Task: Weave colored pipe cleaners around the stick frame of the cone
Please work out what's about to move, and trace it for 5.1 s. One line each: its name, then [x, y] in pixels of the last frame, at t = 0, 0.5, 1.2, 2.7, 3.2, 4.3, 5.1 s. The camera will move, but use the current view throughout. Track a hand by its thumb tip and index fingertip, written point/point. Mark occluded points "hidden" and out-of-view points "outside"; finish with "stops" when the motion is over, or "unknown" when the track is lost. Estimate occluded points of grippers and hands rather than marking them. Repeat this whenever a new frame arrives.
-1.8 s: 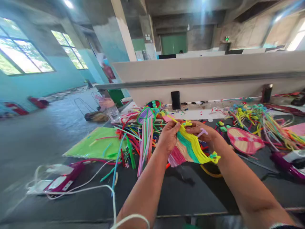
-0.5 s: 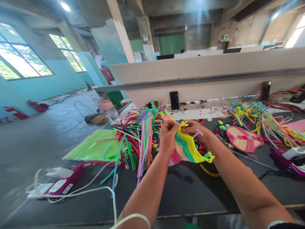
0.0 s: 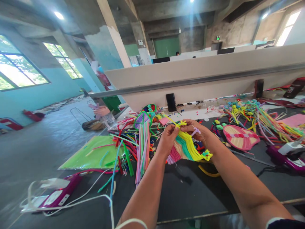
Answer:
right hand: [182, 131]/[182, 125] [189, 130]/[180, 125] [187, 133]/[182, 126] [183, 135]/[178, 125] [183, 135]/[179, 124] [182, 134]/[177, 124] [180, 134]/[177, 127]

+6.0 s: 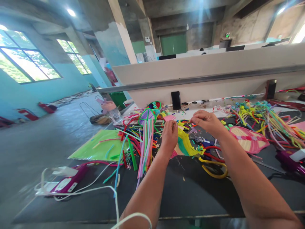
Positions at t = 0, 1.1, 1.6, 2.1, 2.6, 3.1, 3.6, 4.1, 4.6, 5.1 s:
striped woven pipe-cleaner cone with orange handle: [183, 144] [187, 151] [187, 153] [180, 132] [182, 132] [192, 156] outside outside outside outside
left hand: [176, 125]/[177, 127] [186, 131]/[189, 133] [185, 127]/[185, 127] [167, 121]/[163, 115] unknown
right hand: [191, 119]/[189, 123] [191, 122]/[191, 126] [187, 125]/[189, 126] [202, 108]/[190, 112] [188, 118]/[185, 113] [207, 129]/[196, 122] outside/[188, 212] outside/[218, 211] outside/[202, 207] outside/[240, 203]

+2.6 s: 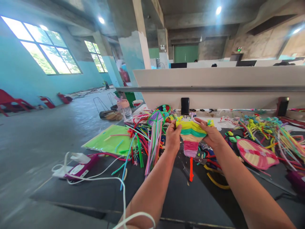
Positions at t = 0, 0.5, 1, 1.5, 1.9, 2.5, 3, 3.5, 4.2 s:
striped woven pipe-cleaner cone with orange handle: [192, 136] [204, 158] outside outside outside outside outside outside outside
right hand: [200, 124]/[196, 119] [221, 136]/[210, 128] [225, 225]/[201, 206] outside/[229, 211] outside/[212, 206] outside/[250, 207] outside outside/[220, 223] outside/[215, 216]

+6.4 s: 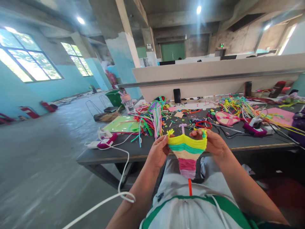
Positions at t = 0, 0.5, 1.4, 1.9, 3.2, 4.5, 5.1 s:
striped woven pipe-cleaner cone with orange handle: [187, 154] [189, 152] [194, 153] [179, 132] [178, 122] [179, 118] [180, 122]
left hand: [169, 137]/[172, 136] [176, 135]/[179, 133] [181, 137]/[181, 135] [168, 121]/[169, 121] [164, 114]/[169, 116] [166, 111]/[171, 112] [176, 116]/[177, 115]
right hand: [205, 131]/[201, 134] [192, 122]/[184, 117] [178, 134]/[178, 132] [186, 101]/[184, 101] [182, 123]/[180, 122] [182, 122]/[181, 121] [191, 111]/[189, 113]

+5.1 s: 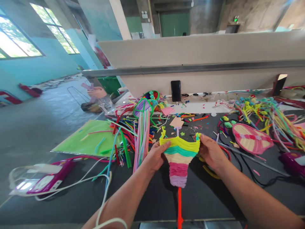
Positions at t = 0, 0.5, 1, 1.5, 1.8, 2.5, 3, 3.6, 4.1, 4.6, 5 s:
long yellow pipe cleaner: hidden hidden hidden hidden hidden hidden hidden hidden hidden [138, 119] [171, 117]
left hand: [171, 143]/[174, 138] [165, 138]/[172, 138] [165, 140]/[168, 142] [168, 142]/[169, 140] [166, 140]/[169, 140] [163, 137]/[168, 140] [165, 140]/[169, 136] [165, 139]/[168, 138] [164, 136]/[169, 134] [165, 138]/[168, 139] [168, 145]/[169, 140]

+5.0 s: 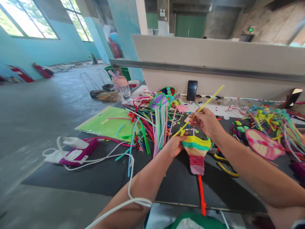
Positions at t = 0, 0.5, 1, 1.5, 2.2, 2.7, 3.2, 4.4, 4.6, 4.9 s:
striped woven pipe-cleaner cone with orange handle: [196, 152] [196, 151] [195, 152] [195, 153] [194, 155] [194, 155] [194, 157] [198, 159] stops
long yellow pipe cleaner: [198, 111] [242, 119] [223, 125] [223, 132] [217, 128] [189, 134] [189, 134] [205, 133] [204, 131] [202, 130]
left hand: [187, 138]/[188, 133] [186, 139]/[187, 132] [186, 135]/[180, 125] [187, 137]/[183, 127] [186, 133]/[182, 130] [186, 134]/[183, 126] [189, 139]/[183, 128] [193, 143]/[190, 131] stops
right hand: [194, 111]/[197, 111] [234, 118]/[230, 120] [212, 126]/[212, 127] [212, 133]/[212, 134] [232, 119]/[229, 121] [193, 131]/[190, 132] [190, 127]/[189, 130] [203, 115]/[204, 120] [204, 115]/[202, 119] [202, 117]/[202, 116]

